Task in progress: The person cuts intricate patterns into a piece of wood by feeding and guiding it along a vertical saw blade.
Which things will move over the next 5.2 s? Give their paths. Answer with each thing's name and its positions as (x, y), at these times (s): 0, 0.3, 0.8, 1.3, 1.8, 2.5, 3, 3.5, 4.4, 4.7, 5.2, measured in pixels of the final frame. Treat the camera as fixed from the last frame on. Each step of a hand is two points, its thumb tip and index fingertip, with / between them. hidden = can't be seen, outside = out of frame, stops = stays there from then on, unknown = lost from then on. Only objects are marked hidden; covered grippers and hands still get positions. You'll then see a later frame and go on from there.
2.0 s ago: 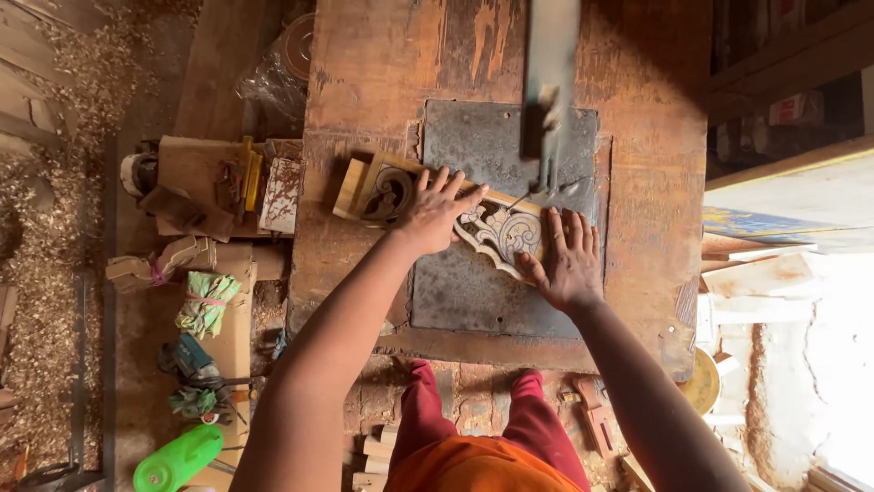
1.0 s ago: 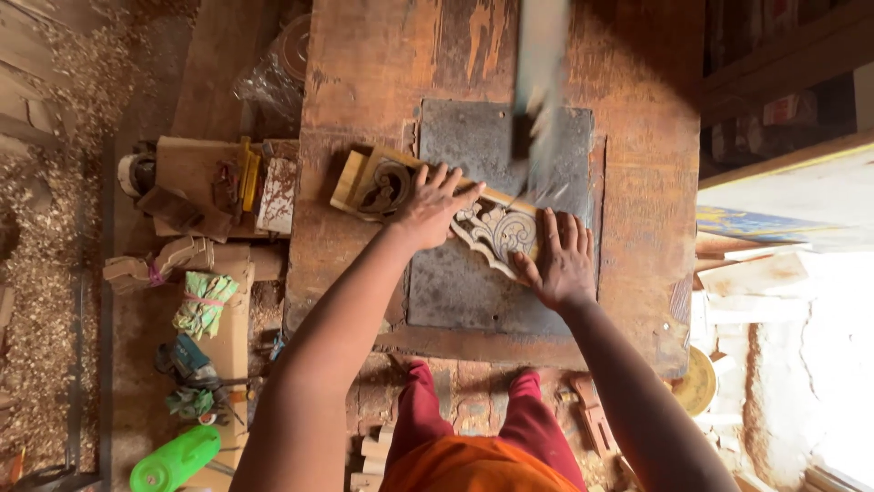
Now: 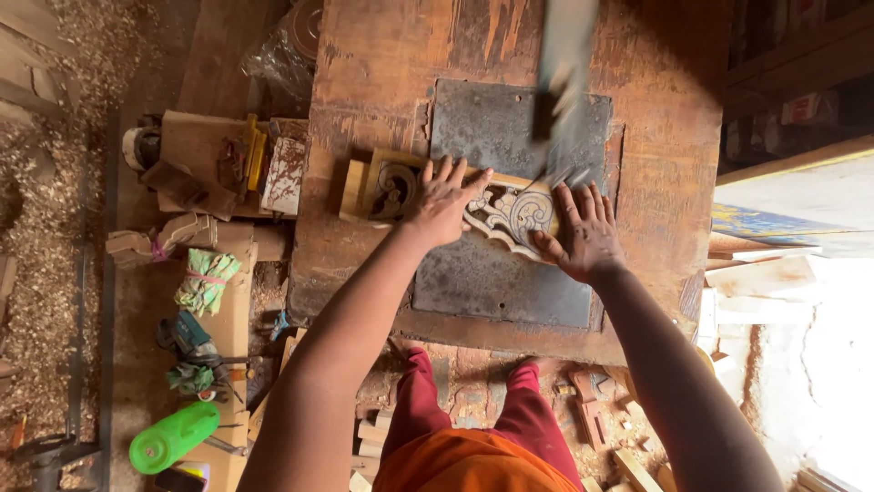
carved wooden panel: (457, 205) (463, 204) (469, 228) (535, 264) (529, 243) (552, 217) (555, 208) (556, 206) (555, 200) (557, 186) (559, 190)
left hand: (464, 225)/(492, 171) (467, 227)/(490, 167) (483, 251)/(475, 193) (534, 290)/(498, 239) (524, 269)/(494, 223) (512, 247)/(493, 206) (514, 248)/(494, 206) (512, 246)/(493, 205) (510, 241)/(494, 202) (507, 239)/(500, 202) (506, 235)/(495, 196)
right hand: (538, 235)/(566, 183) (544, 228)/(566, 176) (560, 225)/(576, 182) (604, 293)/(624, 272) (504, 325)/(548, 255) (569, 294)/(574, 218) (584, 275)/(572, 205) (583, 272)/(573, 205) (586, 255)/(577, 196) (587, 233)/(580, 173) (541, 229)/(554, 181)

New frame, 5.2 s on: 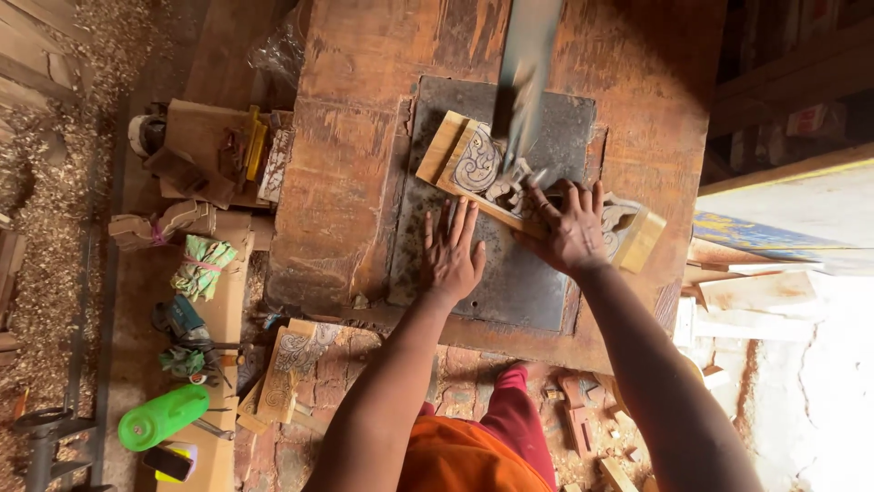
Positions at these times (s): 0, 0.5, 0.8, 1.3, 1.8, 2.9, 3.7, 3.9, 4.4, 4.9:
carved wooden panel: (535, 198) (534, 203) (533, 209) (530, 210) (529, 210) (505, 242) (494, 240) (496, 242) (511, 234) (487, 240)
left hand: (481, 240)/(471, 201) (478, 237)/(470, 194) (476, 234)/(468, 191) (476, 229)/(468, 191) (472, 227)/(466, 187) (482, 220)/(473, 190) (474, 204)/(475, 181) stops
right hand: (517, 237)/(532, 189) (514, 237)/(530, 188) (506, 241)/(531, 187) (506, 243)/(531, 192) (505, 240)/(531, 193) (461, 290)/(512, 236) (453, 280)/(492, 245) (465, 288)/(498, 246) (500, 286)/(515, 240) (453, 307)/(479, 256)

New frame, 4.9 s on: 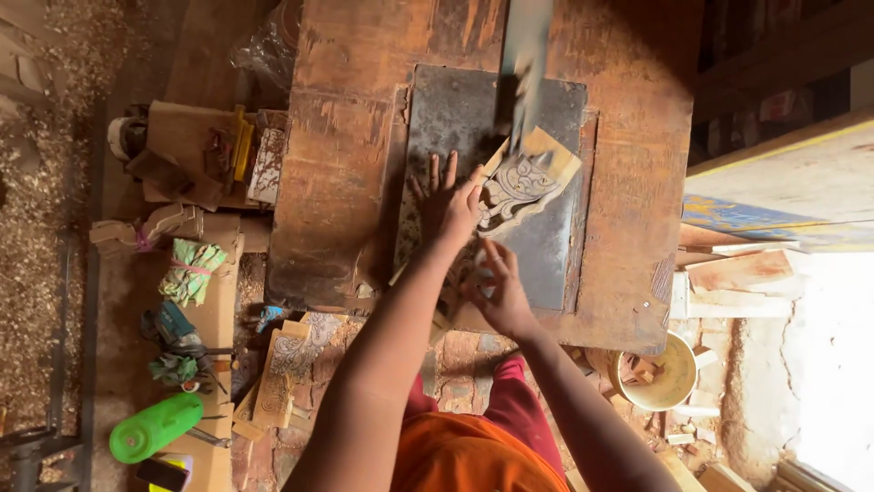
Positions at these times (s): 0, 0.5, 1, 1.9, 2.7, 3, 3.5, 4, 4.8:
carved wooden panel: (489, 225) (462, 222) (464, 218) (459, 224) (452, 242) (452, 242) (452, 242) (452, 242) (453, 226)
brown metal pipe tool: hidden hidden hidden hidden (579, 381) (600, 231) (598, 189) (598, 159) (544, 277)
left hand: (479, 188)/(480, 168) (470, 185)/(478, 170) (469, 186)/(472, 168) (478, 273)/(431, 222) (528, 126)/(511, 124) (513, 140)/(471, 96) (515, 122)/(478, 80) (511, 127)/(484, 87) (458, 277)/(410, 216)
right hand: (463, 289)/(486, 238) (606, 294)/(619, 279) (666, 293)/(678, 293) (688, 315)/(663, 308) (574, 333)/(575, 320) (576, 196)/(566, 186) (553, 185)/(558, 179) (549, 169)/(550, 154) (536, 233)/(565, 198)

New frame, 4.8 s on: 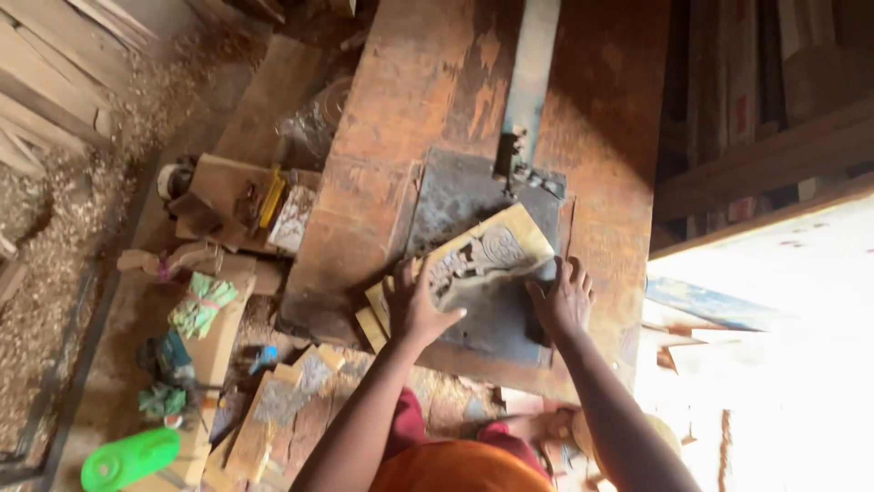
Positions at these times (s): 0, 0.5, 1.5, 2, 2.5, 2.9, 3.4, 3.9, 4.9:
carved wooden panel: (457, 273) (457, 262) (454, 249) (455, 256) (447, 257) (438, 254) (442, 261) (435, 250) (431, 260)
left hand: (461, 312)/(427, 254) (453, 288)/(443, 237) (436, 270)/(418, 215) (441, 278)/(427, 224) (432, 277)/(427, 219) (431, 275)/(431, 220) (439, 287)/(435, 235) (497, 230)/(498, 228) (500, 265)/(506, 261)
right hand: (529, 283)/(556, 257) (506, 230)/(524, 217) (490, 256)/(489, 247) (504, 250)/(502, 239) (495, 251)/(511, 233) (521, 239)/(518, 213) (524, 243)/(531, 218) (519, 247)/(534, 251) (487, 166)/(512, 169)

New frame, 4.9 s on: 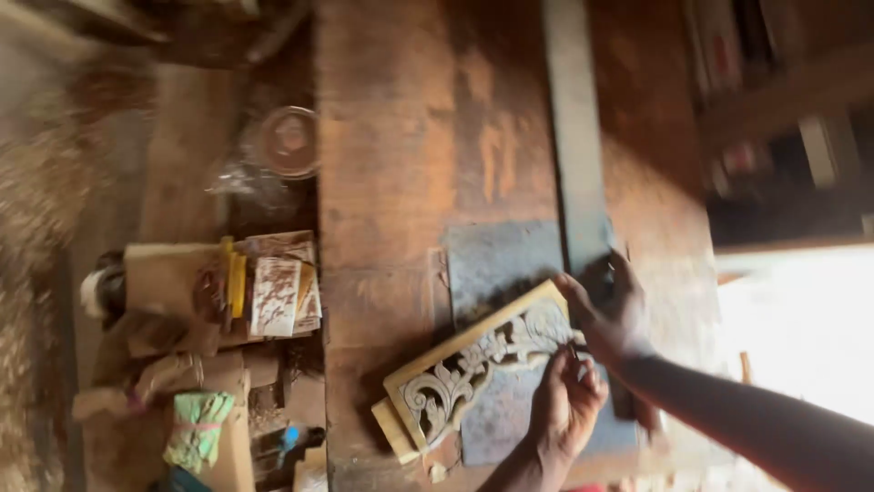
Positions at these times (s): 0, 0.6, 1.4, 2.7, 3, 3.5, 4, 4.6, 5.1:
brown metal pipe tool: (639, 407) hidden hidden (635, 349) (692, 338) (673, 342) hidden hidden hidden
left hand: (564, 343)/(573, 341) (586, 318)/(597, 308) (626, 305)/(624, 302) (574, 308)/(529, 271) (590, 317)/(546, 272) (596, 322)/(549, 273) (594, 314)/(554, 275) outside outside
right hand: (562, 272)/(585, 260) (573, 221)/(582, 209) (562, 212)/(570, 206) (599, 340)/(588, 304) (600, 327)/(596, 305) (584, 320)/(581, 307) (607, 333)/(589, 322) (716, 428)/(693, 418) (680, 405)/(666, 402)

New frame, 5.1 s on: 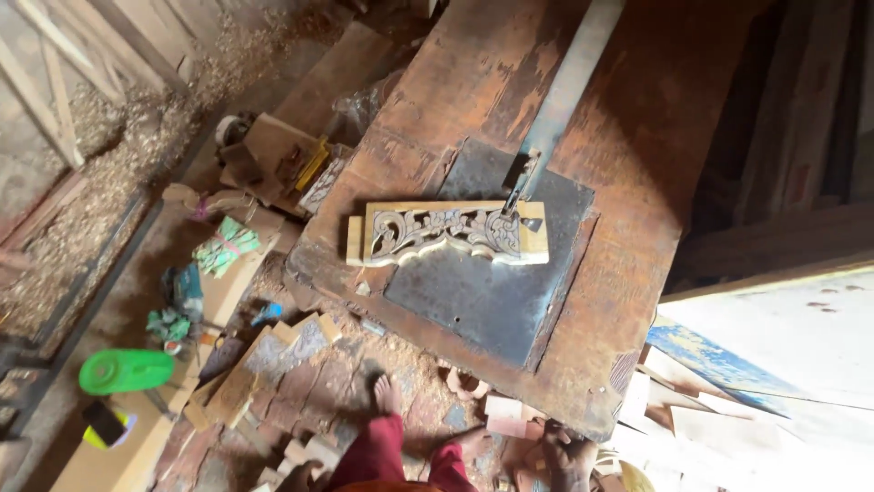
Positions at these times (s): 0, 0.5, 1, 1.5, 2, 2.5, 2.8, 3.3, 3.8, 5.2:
carved wooden panel: (448, 232) (448, 232) (448, 232) (385, 321) (434, 272) (447, 247) (446, 244) (448, 238) (448, 230) (457, 222)
left hand: (335, 455)/(321, 439) (361, 393)/(345, 372) (368, 379)/(349, 350) (384, 360)/(365, 320) (415, 278)/(395, 219) (430, 240)/(421, 195) (430, 236)/(425, 192) (428, 232)/(436, 187) (426, 221)/(444, 179) (433, 206)/(459, 171)
right hand: (594, 405)/(583, 397) (570, 378)/(563, 364) (575, 381)/(589, 364) (482, 300)/(492, 261) (497, 270)/(504, 248) (502, 244)/(514, 231) (498, 244)/(518, 224) (495, 249)/(519, 238) stops

